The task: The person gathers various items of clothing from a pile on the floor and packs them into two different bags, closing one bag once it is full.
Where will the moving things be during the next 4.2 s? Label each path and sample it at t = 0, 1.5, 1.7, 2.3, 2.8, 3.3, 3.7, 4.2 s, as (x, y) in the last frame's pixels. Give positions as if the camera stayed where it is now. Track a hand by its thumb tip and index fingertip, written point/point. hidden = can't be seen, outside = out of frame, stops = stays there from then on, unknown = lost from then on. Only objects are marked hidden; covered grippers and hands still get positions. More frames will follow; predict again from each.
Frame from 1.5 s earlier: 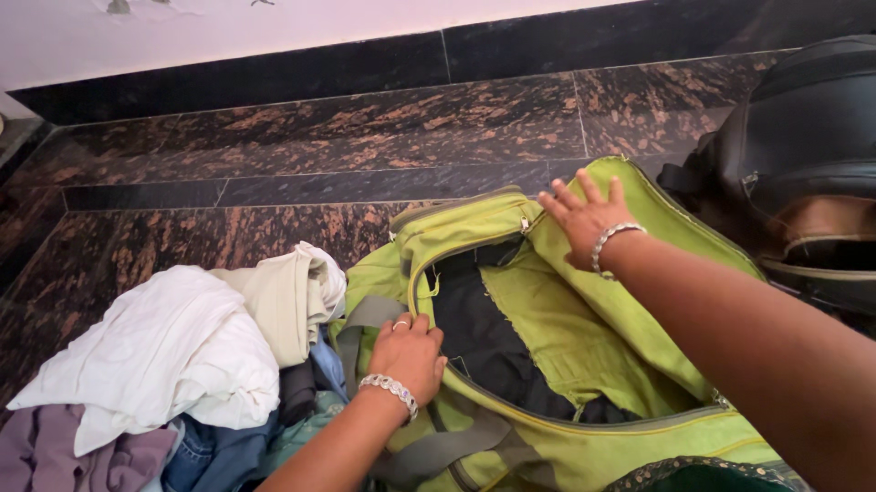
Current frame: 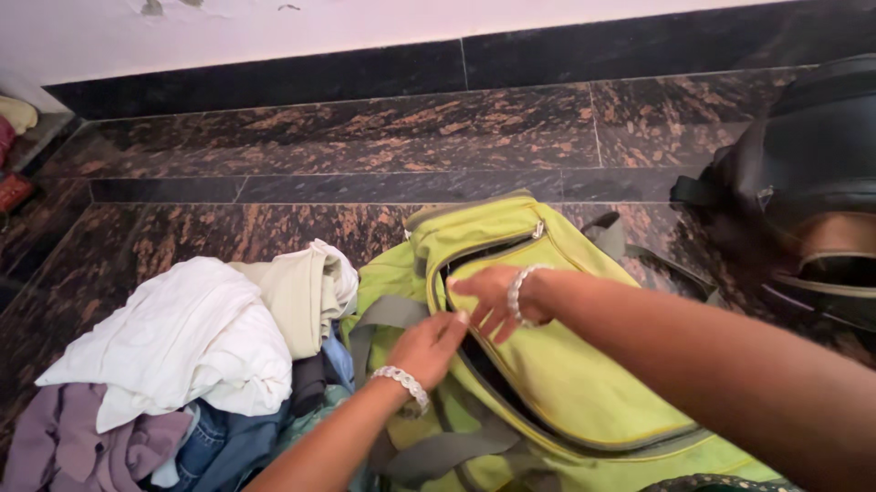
lime green duffel bag: (527, 362) (529, 362) (531, 362) (533, 357) (542, 332) (528, 337) (528, 333) (534, 324)
left hand: (466, 318)/(460, 325) (506, 395)/(539, 370) (508, 405)/(525, 395) (511, 394)/(529, 382) (524, 392)/(538, 380) (555, 386)/(574, 380) (562, 373)/(571, 373) (548, 376)/(557, 372)
right hand: (454, 283)/(467, 301) (561, 313)/(558, 316) (586, 309)/(582, 300) (608, 273)/(614, 273) (597, 219)/(588, 217) (644, 289)/(640, 284) (654, 301)/(653, 288) (627, 306)/(637, 287)

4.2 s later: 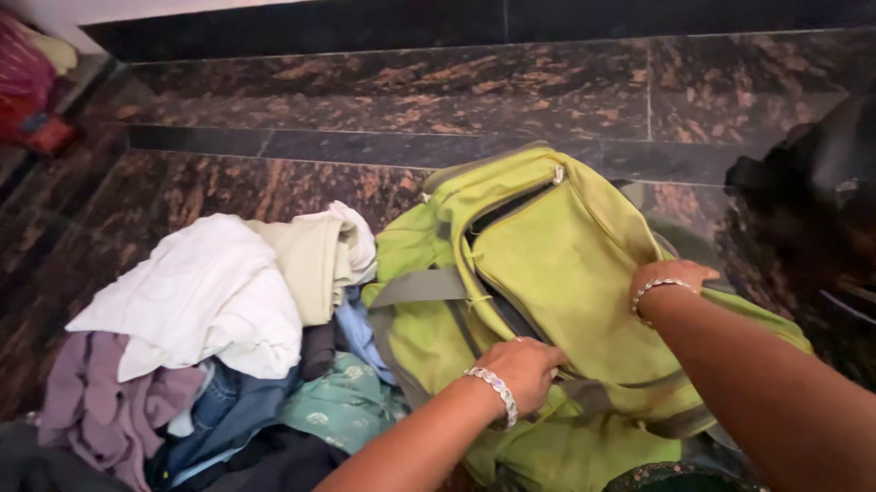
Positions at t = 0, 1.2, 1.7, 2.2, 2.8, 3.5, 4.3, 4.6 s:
lime green duffel bag: (541, 312) (513, 318) (544, 325) (573, 334) (559, 331) (555, 306) (541, 292) (539, 292)
left hand: (550, 370)/(560, 365) (579, 319)/(584, 306) (611, 336)/(616, 291) (598, 318)/(600, 250) (602, 317)/(599, 254) (637, 337)/(650, 276) (686, 344)/(695, 307) (694, 347)/(700, 313)
right hand: (643, 298)/(655, 278) (606, 327)/(603, 295) (632, 329)/(605, 273) (598, 313)/(582, 247) (631, 307)/(614, 243) (673, 328)/(665, 274) (727, 353)/(717, 324) (737, 345)/(746, 329)

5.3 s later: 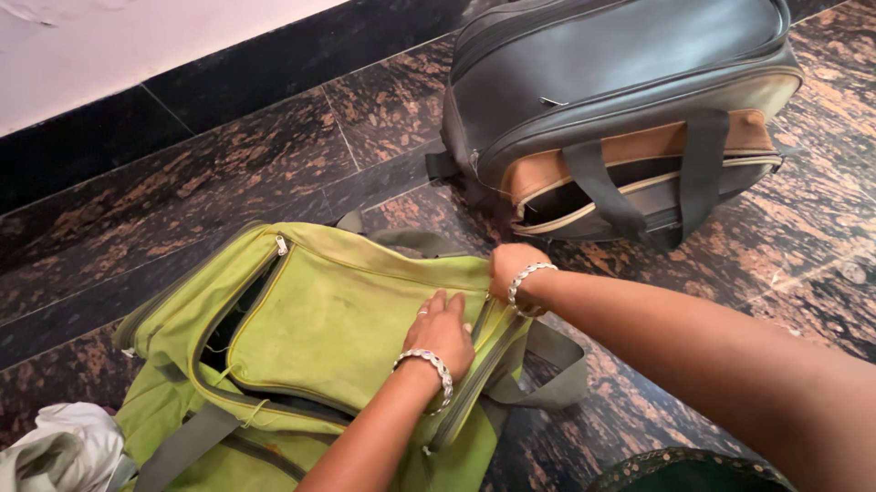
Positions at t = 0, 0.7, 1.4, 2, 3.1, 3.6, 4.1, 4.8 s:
lime green duffel bag: (315, 366) (305, 353) (304, 333) (303, 331) (317, 332) (320, 334) (317, 340) (317, 350)
left hand: (466, 328)/(457, 294) (463, 288)/(460, 276) (448, 293)/(447, 290) (441, 288)/(439, 285) (437, 292)/(436, 285) (425, 294)/(430, 285) (414, 305)/(410, 305) (420, 307)/(410, 303)
right hand: (499, 285)/(503, 279) (463, 291)/(473, 275) (470, 300)/(463, 288) (457, 299)/(446, 287) (479, 306)/(452, 297) (463, 278)/(445, 284) (445, 313)/(429, 303) (449, 326)/(438, 312)

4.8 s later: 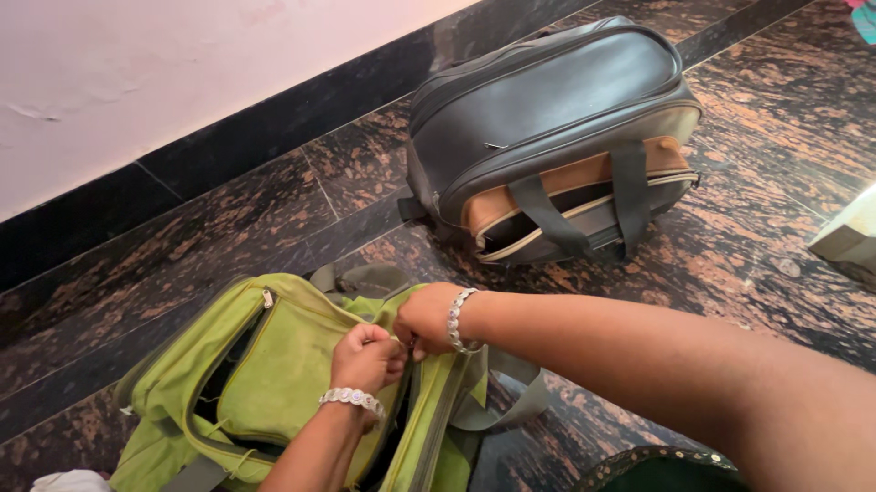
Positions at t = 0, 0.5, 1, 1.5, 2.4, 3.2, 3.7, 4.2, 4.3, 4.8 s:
lime green duffel bag: (301, 396) (309, 395) (305, 395) (314, 395) (315, 401) stops
left hand: (397, 344)/(388, 341) (401, 350)/(382, 341) (381, 368)/(360, 363) (362, 404)/(342, 401) (365, 394)/(355, 401) (338, 408)/(326, 420) (333, 401)/(323, 418) (332, 398)/(319, 416) (332, 399)/(318, 417) (351, 400)/(337, 417)
right hand: (425, 359)/(414, 346) (423, 338)/(420, 329) (413, 334)/(413, 324) (440, 338)/(425, 335) (387, 398)/(374, 388) (381, 393)/(368, 389) (371, 411)/(357, 393) (367, 407)/(350, 396) stops

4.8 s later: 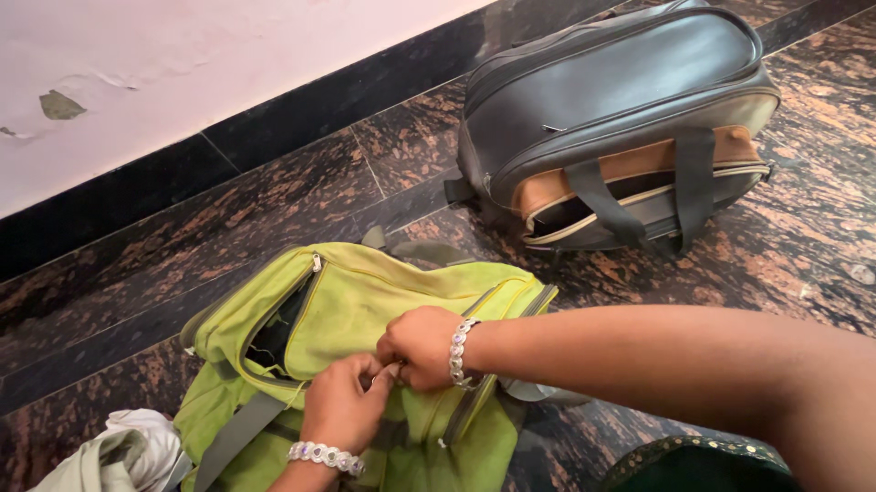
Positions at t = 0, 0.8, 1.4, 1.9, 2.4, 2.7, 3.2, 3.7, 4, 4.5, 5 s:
left hand: (392, 371)/(377, 385) (405, 361)/(394, 371) (395, 368)/(384, 383) (377, 374)/(366, 388) (376, 376)/(362, 392) (370, 374)/(362, 384) (369, 373)/(358, 389) (369, 377)/(358, 391) (366, 379)/(353, 394) (375, 378)/(365, 391) (376, 383)/(359, 389)
right hand: (405, 375)/(394, 368) (422, 363)/(375, 338) (413, 378)/(406, 364) (396, 388)/(382, 371) (395, 380)/(384, 370) (399, 364)/(380, 358) (399, 367)/(374, 363) (393, 376)/(376, 369) (399, 364)/(374, 366) (392, 385)/(385, 376) (399, 386)/(390, 374)

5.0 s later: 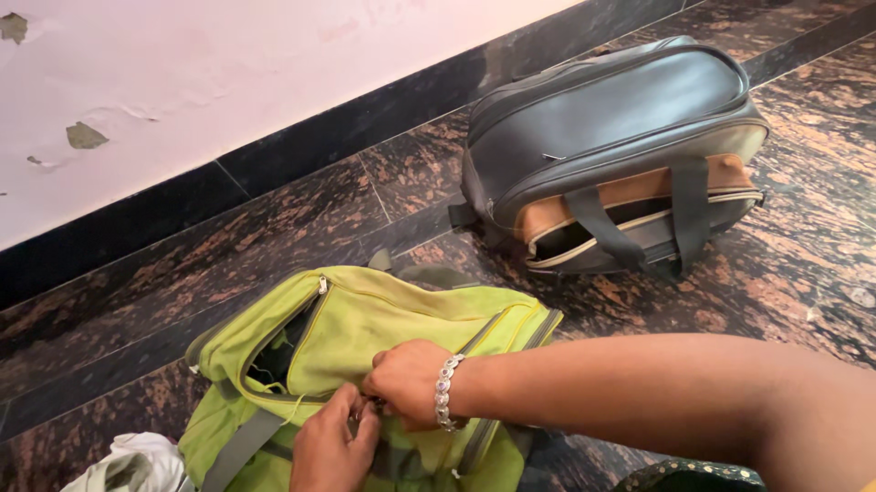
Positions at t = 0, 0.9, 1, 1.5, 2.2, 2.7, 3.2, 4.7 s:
lime green duffel bag: (363, 390) (363, 411) (365, 412) (366, 421) (379, 421) (373, 421) (372, 422) (353, 404)
left hand: (375, 411)/(358, 416) (362, 402)/(349, 412) (363, 403)/(349, 413) (363, 407)/(346, 418) (374, 412)/(348, 382) (372, 408)/(360, 387) (359, 410)/(342, 415) (339, 408)/(325, 421)
right hand: (398, 413)/(388, 401) (387, 418)/(382, 397) (388, 421)/(381, 399) (390, 418)/(386, 404) (364, 458)/(277, 407) (391, 452)/(311, 382) (371, 416)/(323, 366) (360, 422)/(345, 378)

